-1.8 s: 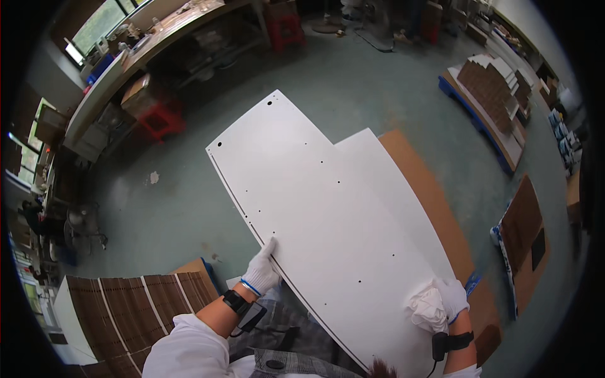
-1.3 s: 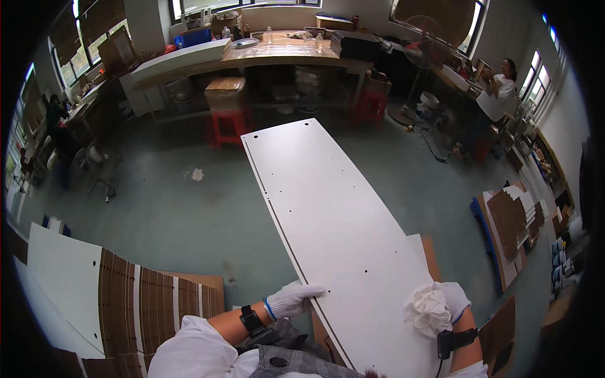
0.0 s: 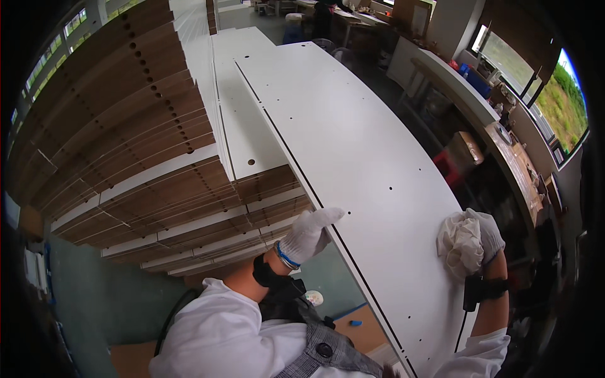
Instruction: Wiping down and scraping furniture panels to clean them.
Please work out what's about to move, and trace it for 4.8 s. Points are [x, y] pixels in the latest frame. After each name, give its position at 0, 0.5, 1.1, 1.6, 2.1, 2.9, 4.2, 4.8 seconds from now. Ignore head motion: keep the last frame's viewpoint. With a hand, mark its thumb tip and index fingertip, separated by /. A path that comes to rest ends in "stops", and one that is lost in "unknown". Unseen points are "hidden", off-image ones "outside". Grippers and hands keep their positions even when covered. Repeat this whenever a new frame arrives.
long white drilled furniture panel: [352, 165] [363, 204] [360, 214] [382, 233] [382, 231] [370, 237] [317, 201] [321, 168]
crumpled white rag: [460, 246] [421, 219] [394, 194] [442, 235] outside outside outside [366, 348]
left hand: [338, 210]/[347, 210] [290, 190]/[308, 187] [292, 195]/[306, 186] [295, 198]/[308, 188] [292, 194]/[308, 184] [263, 164]/[280, 164] [265, 199]/[277, 191] [248, 186]/[266, 180]
right hand: [465, 212]/[462, 222] [435, 190]/[438, 198] [415, 190]/[411, 182] [460, 210]/[456, 214] [454, 372]/[441, 371] [427, 359]/[416, 350] [413, 357]/[405, 345] [386, 309]/[373, 303]

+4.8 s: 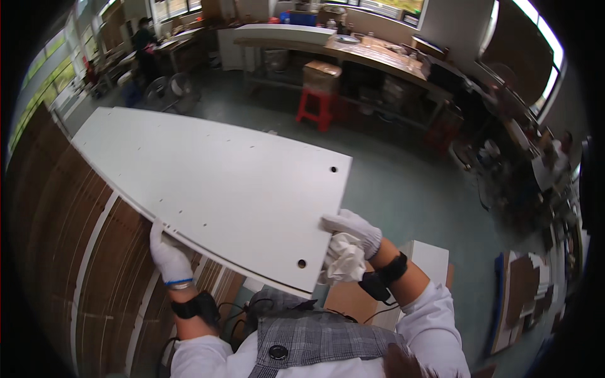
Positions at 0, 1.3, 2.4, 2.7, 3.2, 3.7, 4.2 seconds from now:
long white drilled furniture panel: [184, 165] [155, 159] [155, 150] [151, 153] [157, 151] [154, 149] [141, 141]
crumpled white rag: [344, 258] [343, 275] [353, 289] [351, 287] [353, 295] [364, 298] [354, 293]
left hand: [155, 221]/[165, 209] [103, 135]/[107, 118] [246, 212]/[248, 177] [249, 234]/[258, 203] [249, 230]/[258, 205] [242, 210]/[250, 192] [209, 207]/[218, 188]
right hand: [320, 217]/[312, 224] [351, 244]/[339, 251] [367, 268]/[362, 270] [363, 266]/[357, 268] [366, 273]/[361, 275] [372, 275]/[362, 277] [360, 269]/[350, 273]

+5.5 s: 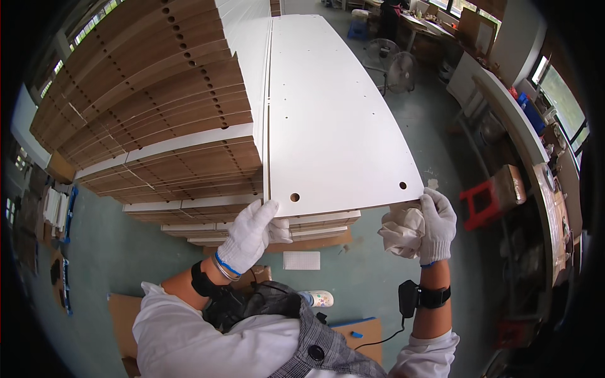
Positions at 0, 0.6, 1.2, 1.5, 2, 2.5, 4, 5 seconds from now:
long white drilled furniture panel: [320, 80] [311, 70] [309, 65] [310, 65] [310, 66] [312, 68] [354, 66] hidden
crumpled white rag: [403, 232] [399, 201] [396, 193] [395, 193] [394, 192] [393, 195] [383, 270] outside
left hand: [270, 202]/[283, 208] [293, 206]/[291, 190] [306, 208]/[282, 161] [306, 207]/[283, 160] [303, 205]/[283, 158] [298, 203]/[280, 157] [369, 226]/[379, 210] unknown
right hand: [424, 197]/[422, 192] [412, 162]/[411, 160] [409, 154]/[408, 153] [409, 153]/[408, 152] [408, 152]/[408, 152] [409, 158]/[407, 154] [393, 244]/[389, 241] outside

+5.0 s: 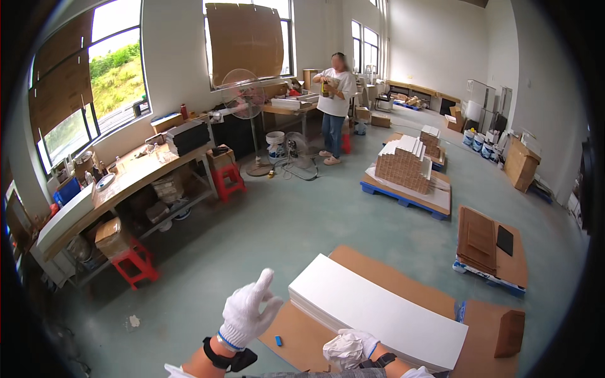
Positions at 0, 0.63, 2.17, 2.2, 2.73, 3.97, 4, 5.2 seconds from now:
left hand: [274, 301]/[269, 271] [355, 287]/[348, 283] [251, 339]/[248, 340] [252, 337]/[249, 338] [251, 336]/[245, 338] [251, 342]/[248, 347] stops
right hand: [342, 333]/[338, 339] outside outside outside outside outside stops

